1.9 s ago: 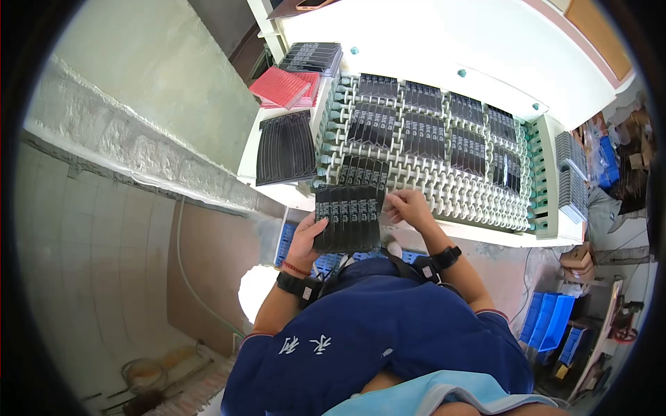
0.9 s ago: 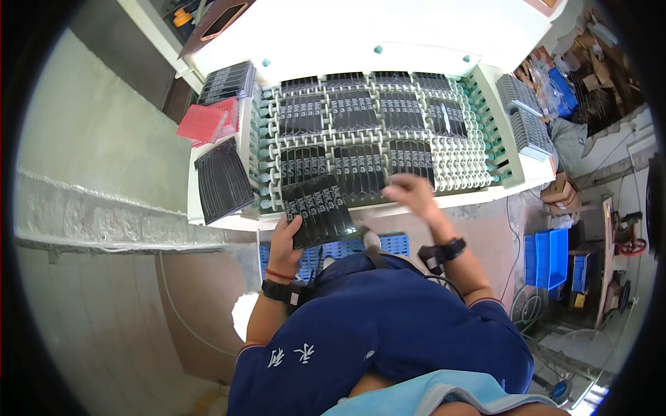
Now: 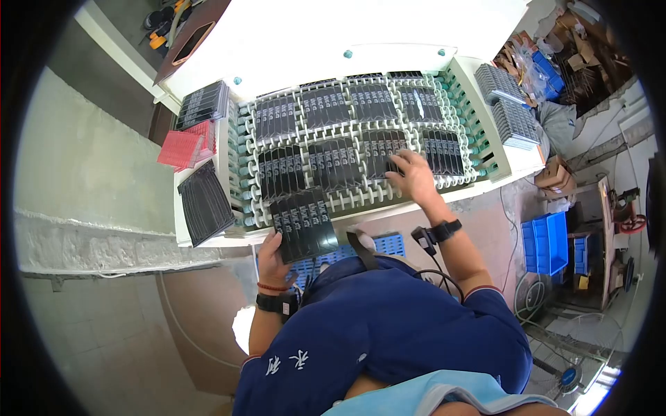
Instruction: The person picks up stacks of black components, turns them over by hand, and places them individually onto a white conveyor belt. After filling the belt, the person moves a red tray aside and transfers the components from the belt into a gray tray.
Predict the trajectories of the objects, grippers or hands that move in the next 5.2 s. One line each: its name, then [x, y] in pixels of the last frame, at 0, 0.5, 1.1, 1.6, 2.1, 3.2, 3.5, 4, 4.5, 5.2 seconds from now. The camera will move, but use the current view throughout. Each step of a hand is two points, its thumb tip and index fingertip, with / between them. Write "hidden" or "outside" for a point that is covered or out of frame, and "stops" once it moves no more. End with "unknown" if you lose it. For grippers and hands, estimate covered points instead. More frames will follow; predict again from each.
thick stack of black printed panels: [202, 105] [202, 105] [202, 105] [202, 105] [202, 105] [202, 105] [202, 105] [213, 103] [225, 102] [238, 175]
black printed panel: [385, 153] [353, 99] stops
black printed panel: hidden hidden hidden [286, 210] [285, 197] [273, 174] stops
black printed panel: hidden hidden hidden [354, 195] [390, 179] [354, 145] stops
left hand: [279, 233]/[288, 220] [279, 237]/[283, 225] [290, 222]/[292, 215] [280, 220]/[254, 199] [307, 223]/[294, 191] [232, 284]/[231, 274] [238, 298]/[236, 290] [239, 301]/[238, 295] [239, 289]/[238, 282] [225, 270]/[223, 260]
right hand: [390, 174]/[394, 158] [352, 197]/[352, 187] [336, 215]/[339, 220] [383, 197]/[385, 205] [400, 198]/[408, 183] [229, 161]/[231, 157] [218, 92]/[230, 97] [224, 92]/[227, 93] [241, 91]/[245, 93] [263, 154]/[259, 161]

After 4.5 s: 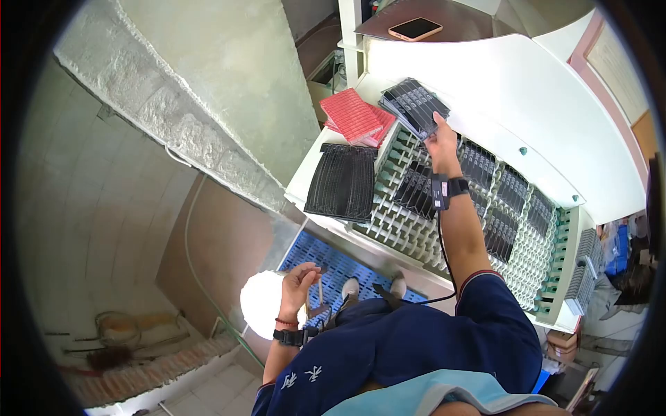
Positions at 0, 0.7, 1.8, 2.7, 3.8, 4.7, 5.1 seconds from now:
thick stack of black printed panels: [415, 107] [406, 191] [338, 182] [346, 185] stops
small bunch of black printed panels: hidden hidden hidden [460, 244] [409, 263] [411, 241] [418, 235]
black printed panel: hidden hidden hidden hidden [513, 222] [483, 167] [483, 167]
black printed panel: hidden hidden hidden hidden hidden [483, 202] [512, 191]
left hand: [312, 273]/[315, 265] [323, 255]/[326, 244] [346, 269]/[348, 258] [449, 246]/[458, 236] [396, 264]/[399, 250] [399, 241]/[405, 227] [411, 235]/[412, 224]
right hand: [436, 112]/[435, 115] [444, 197]/[432, 197] [364, 222]/[354, 155] [475, 263]/[484, 244] [503, 233]/[499, 233] [483, 211]/[484, 214] [466, 237]/[462, 241]

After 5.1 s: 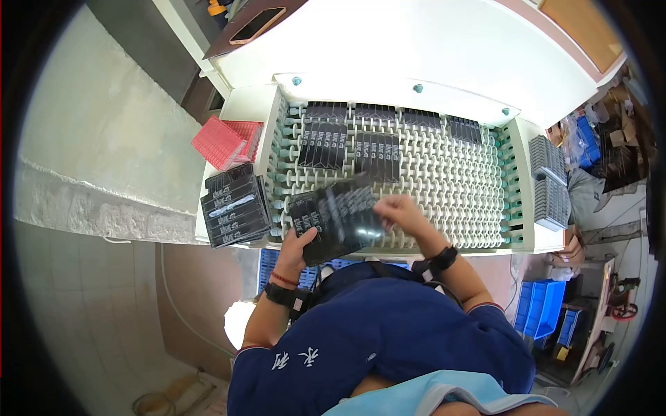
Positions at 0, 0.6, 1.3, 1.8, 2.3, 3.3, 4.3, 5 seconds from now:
small bunch of black printed panels: [324, 225] [340, 228] [329, 240] [307, 260] [309, 248] [334, 242] [301, 276] [324, 257]
black printed panel: [351, 212] [430, 150] [430, 150] [430, 150] [430, 150] [430, 150] hidden hidden
black printed panel: hidden hidden hidden [315, 182] [328, 127] stops
black printed panel: hidden hidden hidden hidden [313, 249] [376, 171] stops
black printed panel: hidden hidden hidden hidden hidden [416, 209] [475, 174] [475, 174]
black printed panel: hidden hidden hidden hidden hidden hidden [340, 224] [328, 205]
left hand: [315, 229]/[315, 216] [324, 230]/[327, 218] [313, 248]/[315, 235] [286, 270]/[299, 252] [297, 253]/[302, 241] [314, 248]/[325, 231] [281, 284]/[294, 267] [309, 266]/[314, 254]
right hand: [376, 206]/[376, 212] [377, 229]/[378, 229] [433, 181]/[438, 180] [341, 185]/[343, 192] [354, 228]/[354, 232] [435, 205]/[432, 205] [376, 207]/[376, 214] [379, 230]/[386, 224]

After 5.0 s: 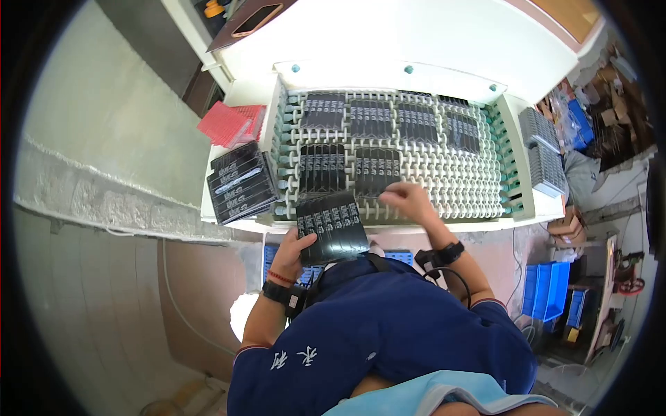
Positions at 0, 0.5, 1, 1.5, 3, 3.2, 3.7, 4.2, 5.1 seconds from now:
small bunch of black printed panels: [331, 227] [340, 226] [335, 228] [332, 224] [335, 222] [337, 225] [341, 226] [343, 220] hidden
black printed panel: hidden [433, 171] [437, 161] [428, 117] stops
black printed panel: hidden hidden hidden [333, 222] [322, 125] stops
black printed panel: hidden hidden hidden hidden [403, 194] [431, 183] [418, 125] stops
left hand: [316, 235]/[320, 225] [320, 231]/[332, 217] [316, 237]/[324, 224] [315, 234]/[320, 223] [323, 227]/[329, 218] [316, 233]/[330, 220] [318, 234]/[330, 225] [327, 224]/[334, 216] [318, 212]/[306, 194]
right hand: [383, 197]/[388, 193] [452, 173]/[451, 177] [439, 182]/[446, 170] [362, 225]/[364, 226] [429, 200]/[426, 203] [457, 192]/[456, 195] [425, 206]/[423, 205] [371, 225]/[371, 226] [400, 210]/[401, 215]

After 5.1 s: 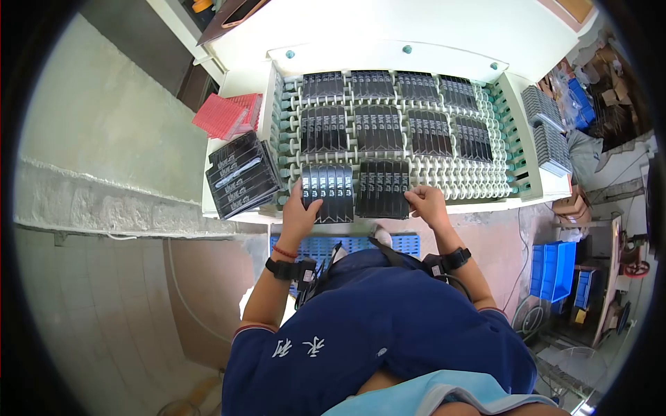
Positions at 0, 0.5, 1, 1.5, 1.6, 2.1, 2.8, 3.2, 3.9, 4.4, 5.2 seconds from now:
small bunch of black printed panels: hidden hidden hidden hidden hidden hidden hidden hidden [345, 166] [344, 199] [313, 222]
black printed panel: [327, 193] [335, 180] [329, 84] stops
black printed panel: [382, 189] [387, 180] [396, 170] [391, 159] [370, 146] stops
black printed panel: hidden [437, 183] [444, 172] [427, 150] stops
black printed panel: hidden [467, 183] [492, 177] [485, 162] [484, 162] [469, 150] stops
black printed panel with pale stripe: hidden hidden hidden hidden hidden hidden hidden hidden hidden [346, 199] [342, 160]
left hand: [322, 200]/[309, 181] [343, 218]/[339, 181] [390, 222]/[402, 188] [389, 213]/[397, 176] [382, 217]/[387, 180] [253, 239]/[239, 225] [234, 226]/[209, 213] [242, 248]/[221, 233] [336, 209]/[338, 179] [327, 204]/[332, 188] [295, 234]/[301, 219]
right hand: [407, 193]/[407, 197] [486, 187]/[486, 190] [457, 191]/[465, 175] [463, 184]/[472, 171] [461, 180]/[469, 167] [291, 166]/[293, 164] [256, 176]/[280, 137] [260, 203]/[232, 153] [348, 209]/[369, 152] [376, 197]/[378, 199] [370, 161]/[371, 166]

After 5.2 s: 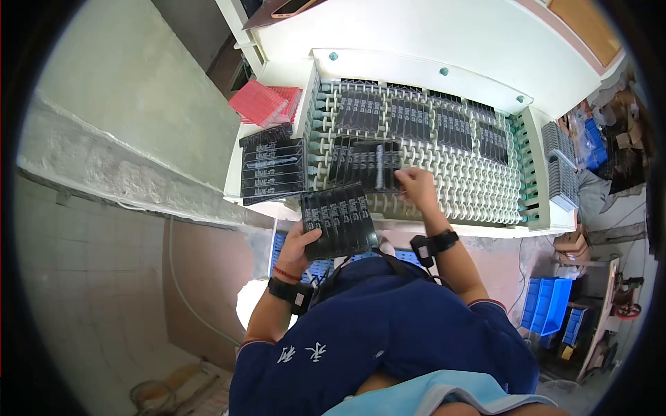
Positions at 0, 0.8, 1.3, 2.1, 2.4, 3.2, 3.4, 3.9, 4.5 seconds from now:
small bunch of black printed panels: [338, 222] [361, 205] [354, 209] [356, 210] [361, 205] [349, 212] [340, 211] [342, 217] [362, 212]
black printed panel with pale stripe: [374, 166] [421, 154] [421, 154] [423, 137] [422, 119] stops
black printed panel: hidden [471, 171] [469, 145] stops
black printed panel: hidden hidden [507, 172] [505, 143] stops
black printed panel: hidden hidden hidden hidden [365, 202] [361, 153] stops
black printed panel: hidden hidden hidden hidden hidden [356, 205] [392, 184] [424, 163] [424, 163]
black printed panel: hidden hidden hidden hidden hidden hidden hidden [485, 179] [505, 176]
left hand: [320, 231]/[326, 217] [349, 210]/[350, 196] [339, 216]/[339, 204] [343, 218]/[344, 205] [345, 212]/[346, 201] [334, 220]/[336, 208] [333, 217]/[333, 206] [328, 220]/[333, 211] [347, 222]/[351, 210]
right hand: [398, 172]/[398, 177] [475, 177]/[473, 182] [495, 180]/[502, 174] [411, 169]/[410, 157] [390, 211]/[394, 215] [378, 203]/[380, 209] [409, 188]/[410, 193] [499, 184]/[501, 185] [410, 214]/[406, 213]

